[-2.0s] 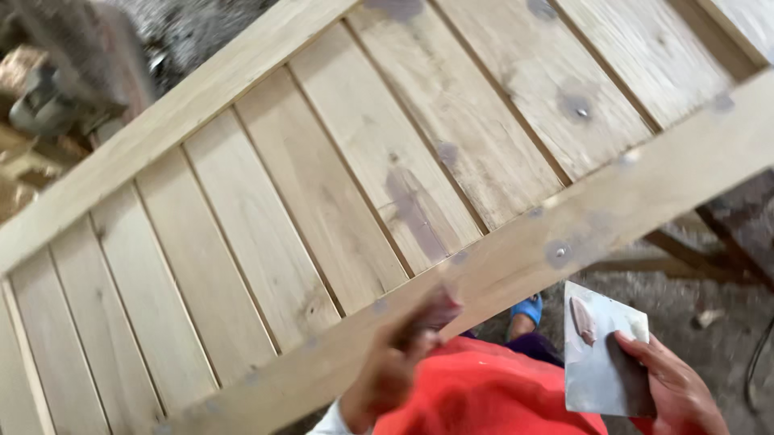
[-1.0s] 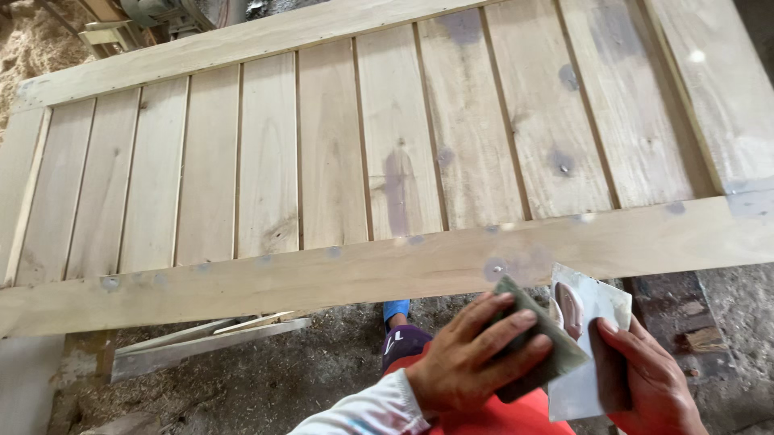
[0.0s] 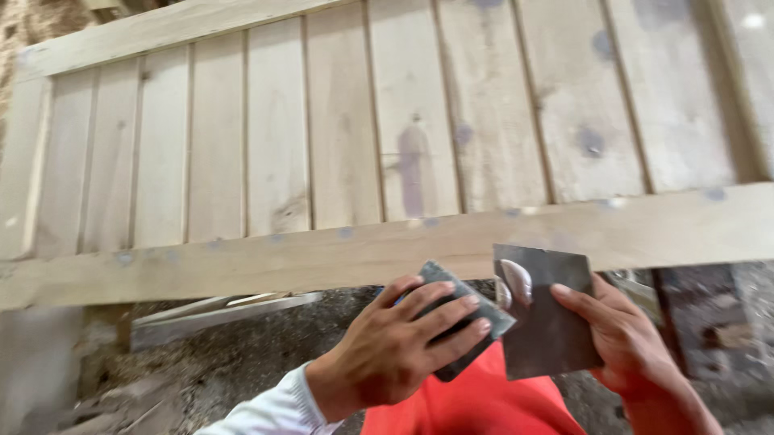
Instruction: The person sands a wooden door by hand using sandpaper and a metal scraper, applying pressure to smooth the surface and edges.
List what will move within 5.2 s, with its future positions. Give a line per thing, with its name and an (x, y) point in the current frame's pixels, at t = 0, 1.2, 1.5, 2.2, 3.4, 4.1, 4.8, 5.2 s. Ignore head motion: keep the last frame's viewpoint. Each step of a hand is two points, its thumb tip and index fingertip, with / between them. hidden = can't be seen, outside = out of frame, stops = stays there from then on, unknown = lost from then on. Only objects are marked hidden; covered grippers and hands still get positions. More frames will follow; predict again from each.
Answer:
small dark metal scraper: (460, 319) (287, 219) (293, 195) (232, 190) (382, 270) (518, 367) (735, 413) (713, 370)
larger metal plate with putty: (547, 311) (457, 309) (447, 317) (449, 316) (484, 360) (548, 334) (662, 342) (687, 341)
left hand: (447, 348)/(481, 325) (272, 226)/(291, 215) (281, 199)/(297, 188) (224, 197)/(247, 181) (369, 263)/(386, 234) (511, 359)/(530, 326) outside (673, 431)/(737, 408)
right hand: (563, 290)/(548, 278) (468, 295)/(476, 293) (460, 300)/(466, 297) (465, 305)/(470, 300) (515, 322)/(500, 314) (586, 309)/(566, 300) (706, 376)/(676, 348) (719, 347)/(686, 313)

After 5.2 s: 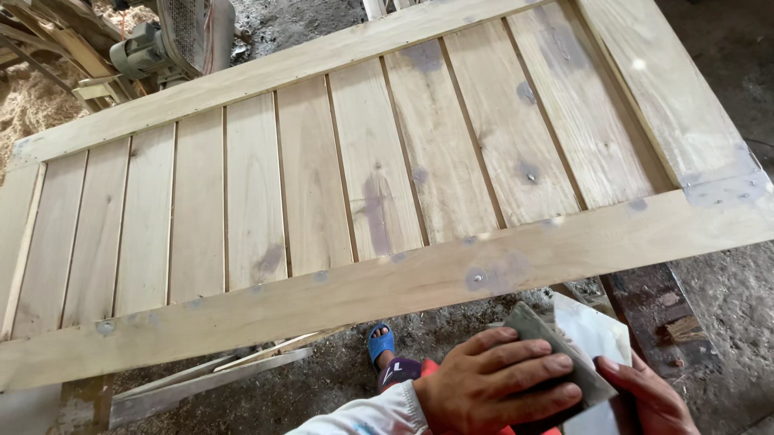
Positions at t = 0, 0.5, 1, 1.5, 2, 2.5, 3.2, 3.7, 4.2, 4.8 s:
small dark metal scraper: (556, 365) (424, 327) (304, 387) (50, 434) (53, 345) (97, 292) (96, 313) (87, 301) (36, 337) (2, 354)
larger metal plate with putty: (595, 360) (632, 322) (434, 346) (206, 373) (223, 292) (272, 296) (246, 343) (182, 358) (162, 356) (137, 349)
left hand: (534, 422)/(570, 393) (420, 345)/(425, 319) (302, 398)/(309, 373) outside/(65, 428) (34, 370)/(60, 336) (80, 300)/(99, 286) (91, 327)/(107, 308) (89, 310)/(101, 292) (33, 354)/(38, 330) (0, 370)/(14, 351)
right hand: (616, 362)/(594, 336) (623, 322)/(616, 305) (431, 338)/(430, 317) (196, 353)/(201, 341) (216, 281)/(222, 277) (267, 284)/(278, 272) (239, 331)/(263, 327) (177, 345)/(201, 338) (160, 342)/(179, 336) (136, 335)/(153, 325)

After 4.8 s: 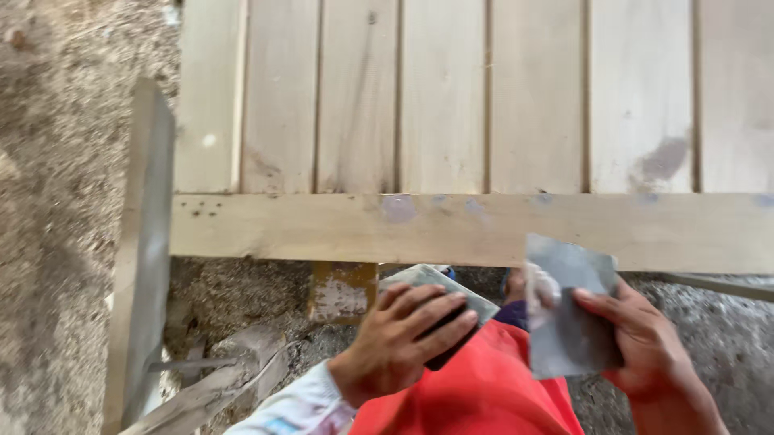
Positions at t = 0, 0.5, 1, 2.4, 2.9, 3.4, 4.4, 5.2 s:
small dark metal scraper: (441, 312) (487, 304) (423, 195) (542, 258) (609, 269) (451, 203) (470, 207) (448, 240)
larger metal plate with putty: (572, 307) (565, 284) (657, 255) (642, 231) (633, 241) (676, 212) (672, 231) (680, 236)
left hand: (447, 335)/(477, 313) (485, 335)/(519, 316) (425, 218)/(426, 192) (531, 278)/(547, 245) (614, 290)/(626, 264) (441, 215)/(450, 194) (463, 220)/(466, 196) (443, 255)/(443, 227)
right hand: (585, 292)/(567, 271) (576, 266)/(561, 247) (666, 241)/(648, 233) (646, 213)/(620, 205) (637, 222)/(609, 215) (681, 198)/(660, 192) (676, 215)/(661, 212) (683, 221)/(667, 220)

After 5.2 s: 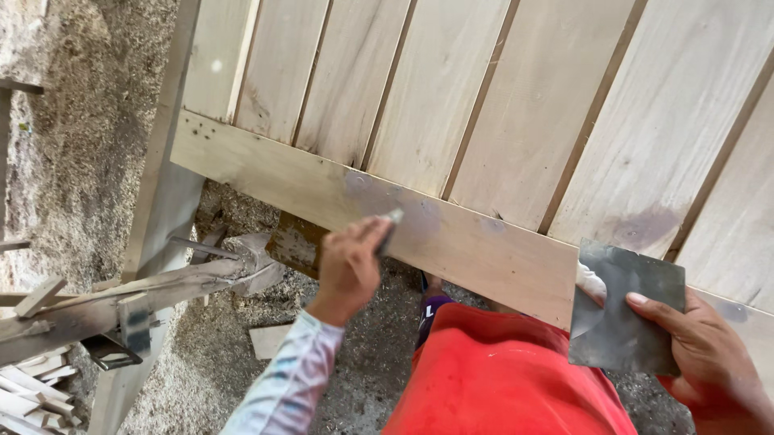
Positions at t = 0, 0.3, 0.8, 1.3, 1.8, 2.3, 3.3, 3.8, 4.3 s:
small dark metal scraper: (387, 232) (354, 209) (389, 209) (492, 242) (546, 362) (323, 355) (273, 289) (261, 286) (196, 266)
larger metal plate with putty: (628, 308) (624, 306) (618, 312) (630, 310) (616, 314) (419, 349) (410, 348) (442, 343) (409, 340)
left hand: (376, 244)/(386, 217) (351, 230)/(348, 200) (394, 222)/(381, 204) (495, 269)/(484, 238) (535, 408)/(571, 393) (314, 395)/(323, 377) (222, 243)/(271, 243) (228, 255)/(272, 258) (166, 230)/(217, 244)
right hand: (636, 294)/(627, 284) (635, 293)/(626, 283) (630, 296)/(624, 288) (642, 296)/(633, 284) (649, 317)/(620, 304) (423, 337)/(427, 310) (420, 337)/(429, 317) (449, 333)/(458, 312) (417, 335)/(434, 319)

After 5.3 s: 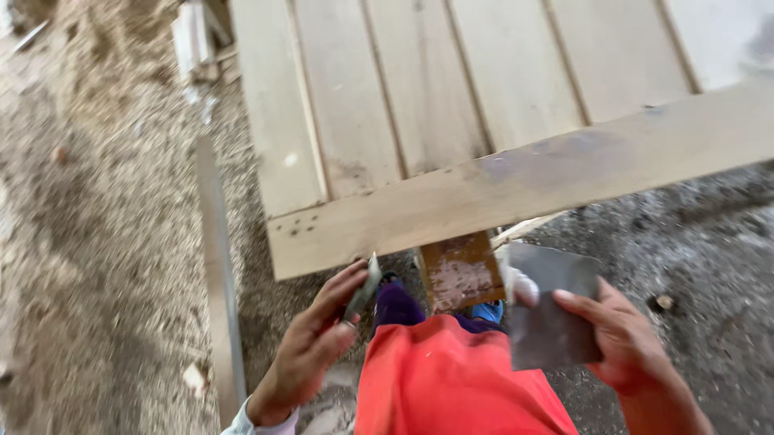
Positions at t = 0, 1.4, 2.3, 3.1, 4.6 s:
small dark metal scraper: (364, 289) (460, 142) (462, 144) (424, 174) (473, 165)
larger metal plate with putty: (554, 306) (455, 397) (438, 397) (437, 271) (449, 376)
left hand: (349, 329)/(365, 277) (422, 141)/(453, 152) (422, 139)/(446, 147) (382, 185)/(424, 181) (451, 161)/(460, 159)
right hand: (565, 295)/(550, 274) (459, 397)/(476, 393) (443, 397)/(451, 402) (452, 263)/(456, 258) (458, 374)/(471, 383)

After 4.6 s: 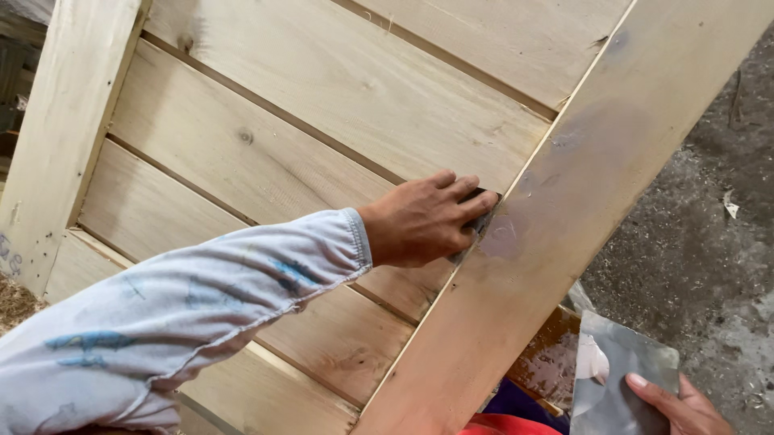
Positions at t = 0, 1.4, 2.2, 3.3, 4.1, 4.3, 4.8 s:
small dark metal scraper: (476, 220) outside outside (456, 312) (464, 291) (448, 280) (439, 330)
larger metal plate with putty: (624, 381) (550, 381) (692, 306) (739, 211) (743, 150) (728, 141) (709, 129)
left hand: (455, 239)/(457, 225) outside outside (460, 347)/(448, 302) (471, 305)/(460, 272) (455, 306)/(442, 270) (439, 351)/(427, 318)
right hand: (636, 376)/(643, 361) (559, 381)/(536, 352) (700, 290)/(653, 260) (751, 196)/(697, 175) (764, 154)/(712, 124) (738, 123)/(699, 120) (710, 116)/(675, 108)

